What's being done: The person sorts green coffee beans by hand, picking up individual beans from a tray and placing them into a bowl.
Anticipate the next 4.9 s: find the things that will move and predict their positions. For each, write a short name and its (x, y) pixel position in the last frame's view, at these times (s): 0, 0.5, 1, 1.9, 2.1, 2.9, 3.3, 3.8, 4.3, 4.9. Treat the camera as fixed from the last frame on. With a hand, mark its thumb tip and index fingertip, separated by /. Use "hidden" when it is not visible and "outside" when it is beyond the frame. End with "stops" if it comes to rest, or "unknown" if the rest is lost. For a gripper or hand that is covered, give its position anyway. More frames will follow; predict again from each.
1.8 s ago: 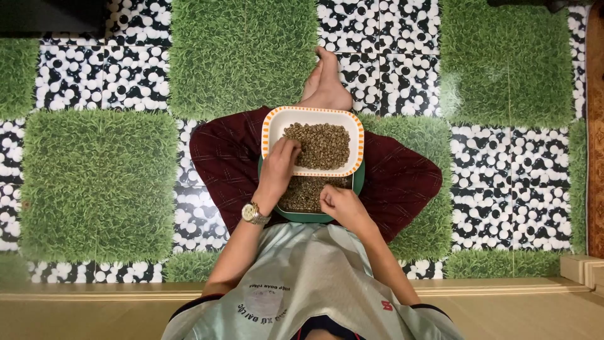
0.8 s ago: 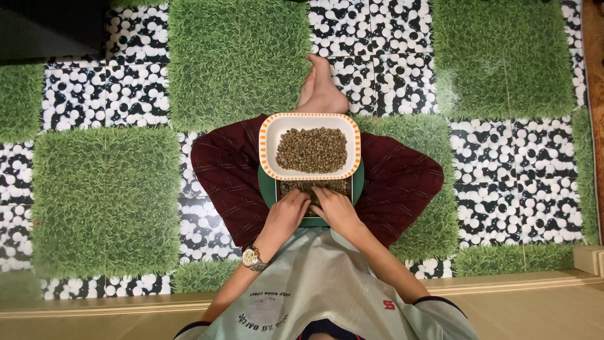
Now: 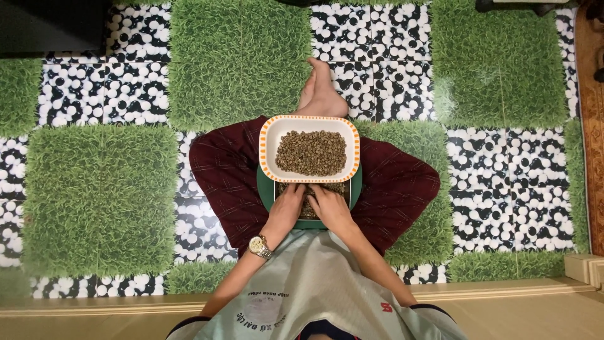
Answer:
left hand: (297, 199)/(303, 188) (298, 199)/(304, 191) (299, 198)/(305, 192) (301, 166)/(302, 163) (301, 172)/(299, 166) (299, 209)/(294, 218) (304, 212)/(306, 205) (305, 208)/(305, 200) stops
right hand: (312, 196)/(312, 186) (312, 196)/(311, 192) (313, 195)/(311, 194) (322, 172)/(322, 177) (321, 188)/(325, 191) (315, 216)/(317, 212) (312, 213)/(313, 206) stops

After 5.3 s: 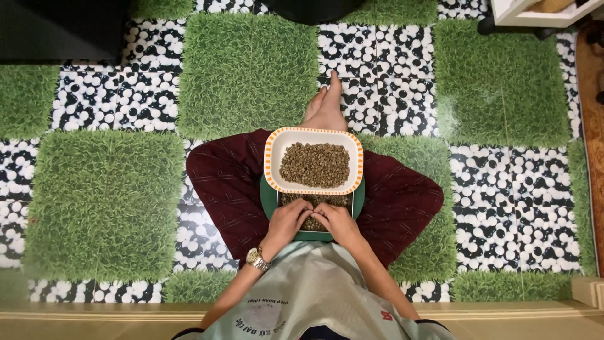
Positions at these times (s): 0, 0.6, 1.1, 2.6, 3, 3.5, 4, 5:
right hand: (315, 216)/(316, 212) (315, 211)/(323, 217) (317, 208)/(323, 215) (320, 205)/(318, 206) (326, 202)/(323, 198) (330, 213)/(328, 208) (317, 217)/(315, 211) (316, 213)/(315, 210)

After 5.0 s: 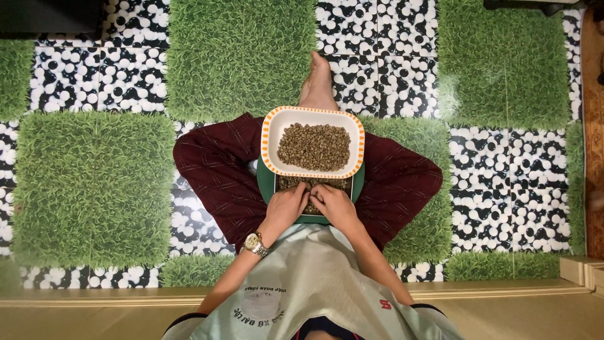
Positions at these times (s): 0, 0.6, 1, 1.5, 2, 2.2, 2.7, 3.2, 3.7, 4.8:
left hand: (307, 192)/(304, 189) (305, 194)/(304, 191) (307, 192)/(306, 193) (309, 192)/(311, 191) (311, 163)/(310, 160) (318, 176)/(313, 165) (303, 208)/(303, 194) (307, 200)/(307, 192) (308, 196)/(307, 192) (307, 196)/(309, 197)
right hand: (315, 197)/(314, 193) (315, 195)/(314, 193) (316, 193)/(314, 193) (322, 194)/(320, 191) (330, 163)/(331, 162) (329, 165)/(334, 163) (315, 206)/(314, 197) (313, 201)/(313, 197) (314, 198)/(314, 197) (324, 188)/(323, 188)

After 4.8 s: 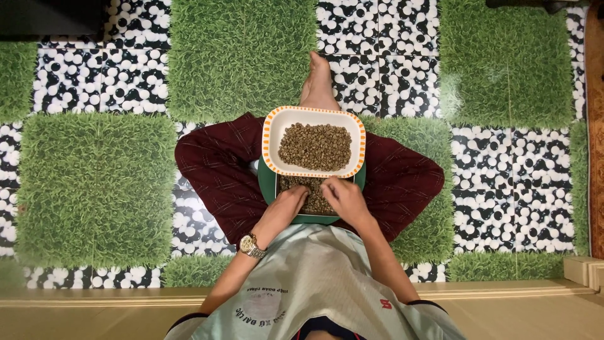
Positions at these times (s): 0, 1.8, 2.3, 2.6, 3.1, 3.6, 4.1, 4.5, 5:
left hand: (307, 194)/(309, 196) (315, 204)/(320, 194) (314, 206)/(318, 196) (313, 207)/(316, 199) (317, 205)/(316, 203) (323, 206)/(318, 199) (298, 211)/(305, 187) (305, 210)/(307, 193) (307, 207)/(308, 203)

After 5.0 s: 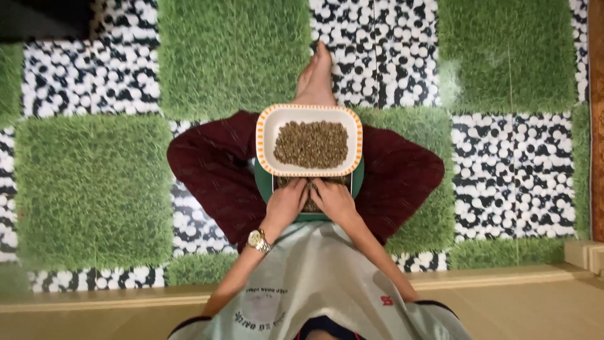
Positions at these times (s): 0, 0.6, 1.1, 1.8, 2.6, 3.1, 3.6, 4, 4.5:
left hand: (304, 189)/(305, 185) (307, 184)/(301, 191) (306, 183)/(300, 194) (306, 186)/(302, 189) (308, 182)/(308, 186) (309, 156)/(309, 153) (311, 176)/(309, 165) (302, 194)/(300, 183) (303, 192)/(304, 184)
right hand: (315, 188)/(316, 184) (316, 188)/(315, 184) (315, 187)/(315, 185) (312, 186)/(316, 191) (321, 179)/(317, 191) (314, 189)/(317, 198) (312, 196)/(315, 186) stops

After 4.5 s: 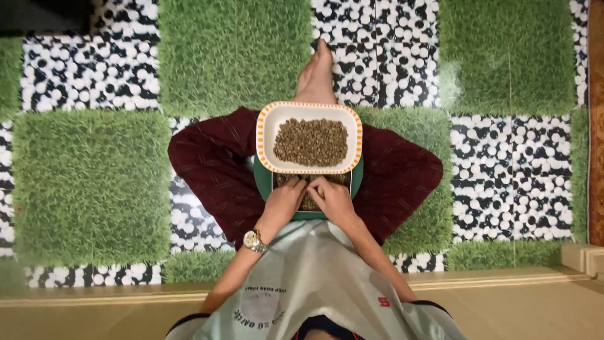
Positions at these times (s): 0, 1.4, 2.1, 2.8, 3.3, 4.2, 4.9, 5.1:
left hand: (304, 192)/(305, 184) (325, 210)/(330, 211) (342, 186)/(347, 186) (339, 179)/(343, 176) (336, 177)/(340, 172) (317, 216)/(311, 199) (314, 218)/(312, 207) (315, 217)/(313, 209)
right hand: (313, 188)/(313, 188) (330, 185)/(332, 183) (359, 190)/(357, 188) (354, 186)/(353, 181) (350, 184)/(352, 176) (320, 221)/(321, 203) (325, 216)/(323, 206) (327, 215)/(324, 208)

